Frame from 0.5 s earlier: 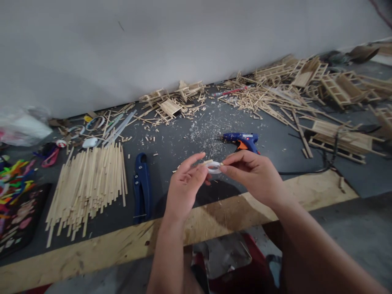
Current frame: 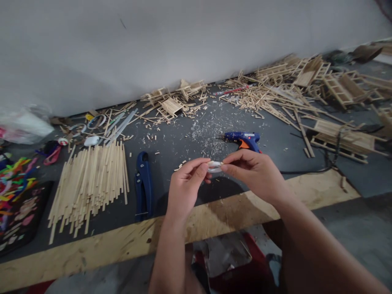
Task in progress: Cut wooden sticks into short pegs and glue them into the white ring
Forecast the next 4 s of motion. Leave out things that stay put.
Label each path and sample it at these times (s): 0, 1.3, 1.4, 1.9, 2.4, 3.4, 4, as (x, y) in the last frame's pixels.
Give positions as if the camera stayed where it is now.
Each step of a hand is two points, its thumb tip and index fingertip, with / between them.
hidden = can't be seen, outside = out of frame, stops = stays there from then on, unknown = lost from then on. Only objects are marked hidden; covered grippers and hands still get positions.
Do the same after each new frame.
white perforated ring: (214, 167) (217, 171) (217, 171) (217, 172) (217, 169) (219, 169) (222, 170)
left hand: (207, 167)/(210, 161) (212, 167)/(215, 162) (213, 168)/(214, 162) (213, 168)/(215, 164) (212, 165)/(213, 161) (212, 166)/(213, 159) (215, 166)/(216, 161)

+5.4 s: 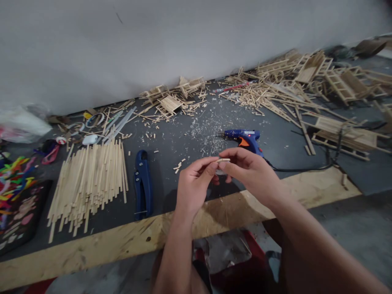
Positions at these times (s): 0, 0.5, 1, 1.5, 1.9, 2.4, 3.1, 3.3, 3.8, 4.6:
white perforated ring: (222, 167) (221, 166) (222, 167) (222, 168) (223, 167) (212, 161) (212, 161) (213, 161) (225, 159) (222, 164)
blue hot glue gun: (246, 137) (246, 137) (246, 137) (246, 137) (246, 137) (246, 137) (254, 133) (265, 135) (255, 145) (269, 155)
left hand: (218, 165)/(219, 159) (217, 165)/(215, 155) (218, 164)/(214, 165) (214, 163)/(215, 164) (218, 168)/(212, 157) (205, 162)/(199, 150) (207, 163)/(205, 157) (210, 163)/(209, 159) (224, 162)/(222, 160) (216, 163)/(217, 159)
right hand: (221, 164)/(218, 158) (221, 165)/(218, 163) (223, 163)/(220, 164) (223, 162)/(221, 164) (225, 160)/(222, 164) (271, 134)/(270, 135) (251, 147)/(250, 142) (249, 146)/(251, 143) (235, 159)/(238, 153) (252, 169)/(253, 173)

